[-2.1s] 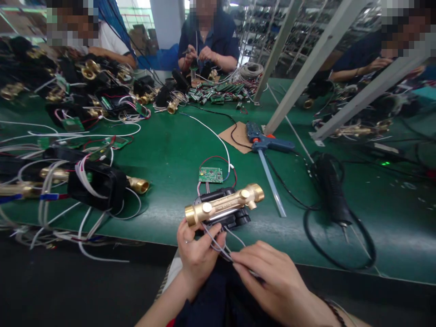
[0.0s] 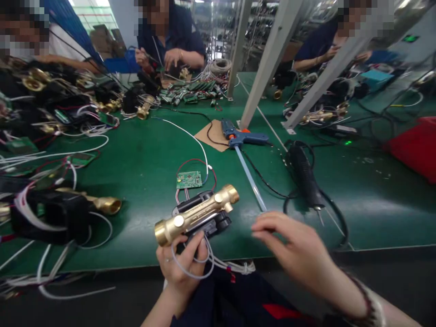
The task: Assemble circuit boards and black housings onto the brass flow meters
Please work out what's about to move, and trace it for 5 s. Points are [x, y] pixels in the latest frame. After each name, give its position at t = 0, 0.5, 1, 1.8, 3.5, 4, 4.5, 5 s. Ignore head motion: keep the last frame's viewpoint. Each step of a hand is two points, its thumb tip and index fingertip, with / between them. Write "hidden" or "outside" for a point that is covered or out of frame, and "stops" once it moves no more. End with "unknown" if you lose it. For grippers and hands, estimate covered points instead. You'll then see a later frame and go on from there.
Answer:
black electric screwdriver: [305, 175] [305, 175] [305, 175] [303, 243] [278, 183] [278, 189] stops
left hand: [199, 237]/[198, 234] [198, 238]/[197, 235] [197, 235]/[197, 232] [199, 239]/[200, 235] [190, 230]/[176, 207] unknown
right hand: [257, 229]/[255, 235] [209, 238]/[202, 236] [287, 190]/[278, 183] [309, 234]/[319, 195] [272, 180]/[277, 171] [383, 170]/[389, 170] [377, 164]/[376, 167] [206, 243]/[202, 248]

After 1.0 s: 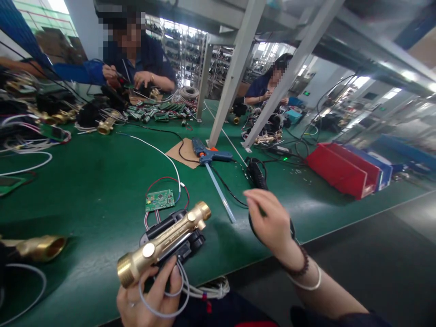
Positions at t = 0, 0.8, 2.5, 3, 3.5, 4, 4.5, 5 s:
brass flow meter with black housing: [166, 245] [177, 238] [162, 243] [167, 240] [171, 238] [176, 235] stops
black electric screwdriver: [257, 177] [260, 245] [244, 196] [244, 201] [244, 201] [244, 201] [244, 201] [244, 197]
left hand: [171, 263]/[171, 260] [173, 267]/[174, 262] [162, 259]/[145, 234] unknown
right hand: [250, 202]/[243, 196] [262, 236]/[265, 204] [238, 193]/[242, 185] [308, 179]/[311, 179] [304, 175]/[304, 177] [181, 269]/[177, 277] [183, 266]/[168, 268] [238, 203]/[241, 186]

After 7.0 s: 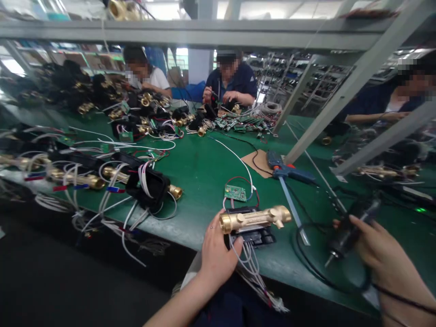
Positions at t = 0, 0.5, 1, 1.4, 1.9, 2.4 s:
brass flow meter with black housing: [254, 223] [258, 223] [245, 222] [234, 211] [229, 217] [229, 217]
green circuit board with wires: [236, 193] [236, 193] [177, 217] [193, 200] [226, 167] [219, 183]
left hand: [235, 238]/[226, 215] [227, 260]/[224, 239] [241, 239]/[227, 221] [224, 225]/[233, 216] [210, 231]/[213, 217] [213, 182]/[214, 175]
right hand: [355, 205]/[358, 215] [237, 229]/[232, 211] unknown

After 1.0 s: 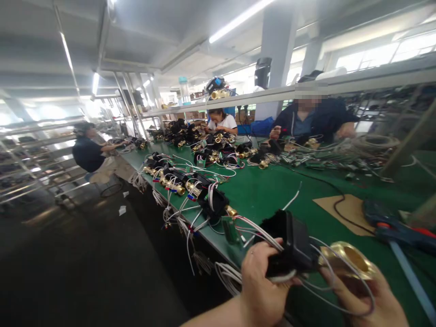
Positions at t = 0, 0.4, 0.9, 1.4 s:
brass flow meter with black housing: [303, 254] [292, 241] [285, 244] [285, 244]
blue hot glue gun: [392, 227] [392, 227] [392, 227] [399, 222]
green circuit board with wires: [232, 232] [247, 223] [289, 201] [278, 217]
left hand: [298, 276]/[282, 250] [279, 256]/[292, 253] [262, 253]/[267, 241] [271, 208]/[272, 204]

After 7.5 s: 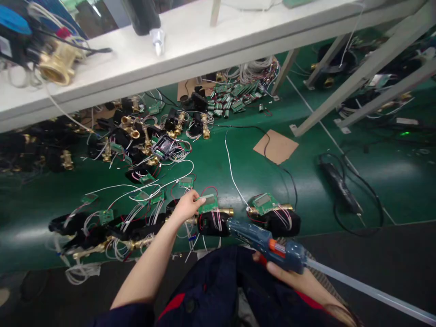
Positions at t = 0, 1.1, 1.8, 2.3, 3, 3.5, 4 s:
blue hot glue gun: [269, 245] [243, 246] [243, 246] [250, 245] [250, 245] [265, 252] [234, 254]
left hand: [205, 200]/[197, 202] [204, 202]/[196, 205] [203, 201]/[196, 204] [202, 202]/[196, 204] [203, 202]/[197, 204] [173, 182]/[172, 186] unknown
right hand: [267, 261]/[258, 258] [233, 256]/[232, 257] [235, 258]/[232, 257] [238, 255]/[237, 257] [239, 254]/[239, 257] [246, 257]/[245, 252] [215, 261]/[216, 252]

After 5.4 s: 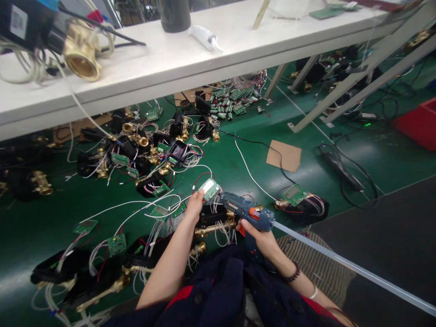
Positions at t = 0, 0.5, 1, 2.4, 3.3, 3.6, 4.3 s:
blue hot glue gun: [249, 212] [248, 210] [247, 211] [252, 209] [270, 229] [253, 256] [228, 257]
green circuit board with wires: hidden hidden hidden hidden [178, 213] [179, 208] [169, 214]
left hand: [204, 187]/[206, 196] [205, 187]/[207, 195] [204, 187]/[206, 195] [206, 187]/[208, 193] [164, 206]/[165, 206] [173, 201]/[174, 201] [170, 216]/[174, 219]
right hand: [242, 220]/[240, 226] [241, 218]/[240, 227] [242, 220]/[240, 225] [247, 218]/[244, 227] [262, 244]/[254, 242] [243, 277]/[237, 264] [218, 277]/[216, 265]

